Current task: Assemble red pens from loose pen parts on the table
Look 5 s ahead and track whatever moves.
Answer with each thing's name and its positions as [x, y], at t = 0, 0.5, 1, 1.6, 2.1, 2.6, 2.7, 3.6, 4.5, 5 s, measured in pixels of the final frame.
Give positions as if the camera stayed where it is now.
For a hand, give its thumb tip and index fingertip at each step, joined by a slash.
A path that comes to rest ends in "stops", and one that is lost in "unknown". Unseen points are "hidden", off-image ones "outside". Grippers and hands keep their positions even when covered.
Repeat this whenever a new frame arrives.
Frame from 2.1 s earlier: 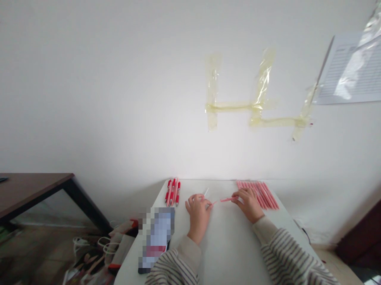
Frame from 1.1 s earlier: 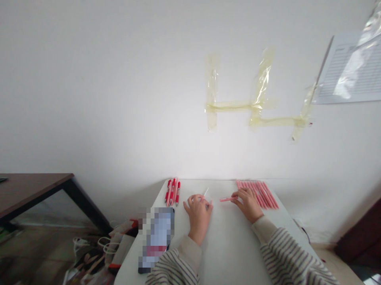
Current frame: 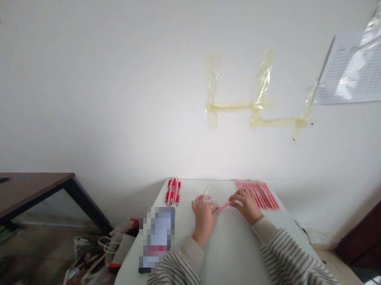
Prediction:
left hand: [219, 211]/[219, 209] [219, 211]/[219, 210] [219, 211]/[220, 210] [216, 210]/[218, 210] [215, 209]/[217, 208] [216, 209]/[217, 208] [216, 209]/[216, 208] [213, 207]/[214, 206] [201, 199]/[199, 201] [202, 200]/[202, 200]
right hand: [230, 203]/[229, 201] [230, 202]/[229, 200] [230, 202]/[229, 200] [232, 199]/[232, 198] [232, 202]/[231, 201] [231, 203]/[226, 201] [231, 203]/[225, 200] [225, 201]/[222, 201] [224, 199]/[220, 200] [225, 197]/[221, 194]

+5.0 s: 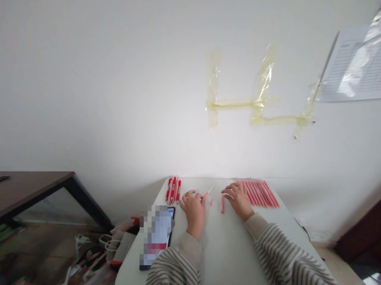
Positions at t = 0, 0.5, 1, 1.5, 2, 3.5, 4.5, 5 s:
thin white pen refill: [209, 192] [216, 196] [215, 195] [217, 194] [220, 192] [221, 193] [218, 198] [211, 195]
left hand: [203, 198]/[203, 198] [208, 200]/[208, 199] [206, 200]/[207, 198] [204, 199]/[205, 198] [203, 199]/[205, 198] [198, 198]/[196, 199] [211, 203]/[211, 202] [206, 202]/[206, 202]
right hand: [225, 195]/[221, 193] [224, 195]/[221, 193] [227, 192]/[224, 191] [230, 190]/[228, 189] [232, 189]/[231, 188] [233, 191]/[231, 190] [229, 195]/[226, 193] [229, 196]/[224, 192]

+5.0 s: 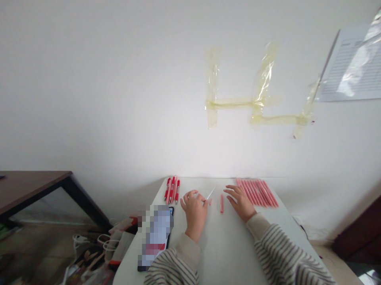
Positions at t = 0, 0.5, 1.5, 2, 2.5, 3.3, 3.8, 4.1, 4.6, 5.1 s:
pink pen grip section: hidden hidden [199, 196] [199, 197] [199, 198] [213, 200] [217, 203] stops
left hand: [205, 201]/[205, 202] [205, 202]/[204, 202] [207, 205]/[206, 208] [206, 202]/[203, 204] [197, 199]/[195, 199] [209, 202]/[209, 201] [215, 205]/[214, 204] [215, 205]/[214, 204] [212, 202]/[212, 201] [212, 202]/[212, 200]
right hand: [229, 196]/[223, 191] [227, 200]/[220, 195] [226, 201]/[220, 193] [226, 202]/[220, 192] [227, 201]/[220, 192] [224, 200]/[219, 196] [222, 203]/[218, 199] stops

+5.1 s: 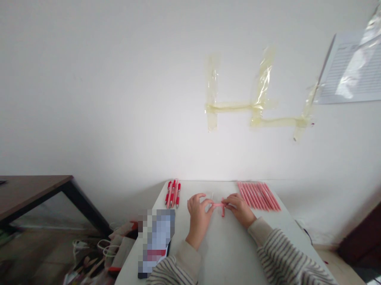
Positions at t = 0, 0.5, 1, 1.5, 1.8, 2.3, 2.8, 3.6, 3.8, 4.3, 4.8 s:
pink pen grip section: [218, 205] [217, 205] [216, 204] [203, 197] [200, 199] stops
left hand: [213, 206]/[213, 203] [212, 206]/[213, 203] [210, 206]/[211, 204] [199, 202]/[200, 202] [196, 203]/[196, 203] [196, 206]/[196, 206] [197, 206]/[195, 202] [216, 210]/[216, 208] stops

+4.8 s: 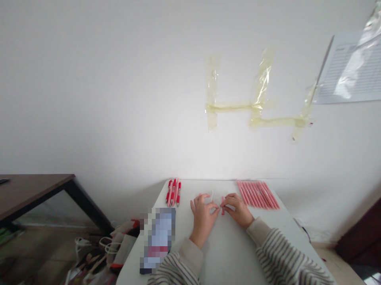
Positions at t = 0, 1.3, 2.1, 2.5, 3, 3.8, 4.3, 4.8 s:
left hand: [217, 210]/[219, 208] [203, 206]/[204, 205] [204, 205]/[205, 204] [205, 204]/[205, 203] [205, 204]/[205, 203] [210, 212]/[210, 210] [212, 207]/[211, 205] [212, 205]/[212, 205]
right hand: [223, 206]/[220, 207] [229, 202]/[222, 198] stops

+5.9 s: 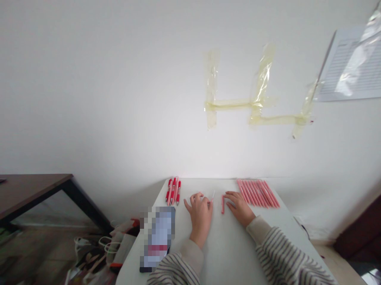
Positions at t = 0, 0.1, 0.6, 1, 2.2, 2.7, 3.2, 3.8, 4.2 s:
right hand: [228, 202]/[222, 197] [228, 202]/[222, 197] [228, 203]/[222, 197] [225, 202]/[221, 198] [223, 203]/[221, 203] [223, 204]/[220, 204] [222, 203]/[220, 203] [223, 202]/[220, 201] [220, 200]/[217, 200]

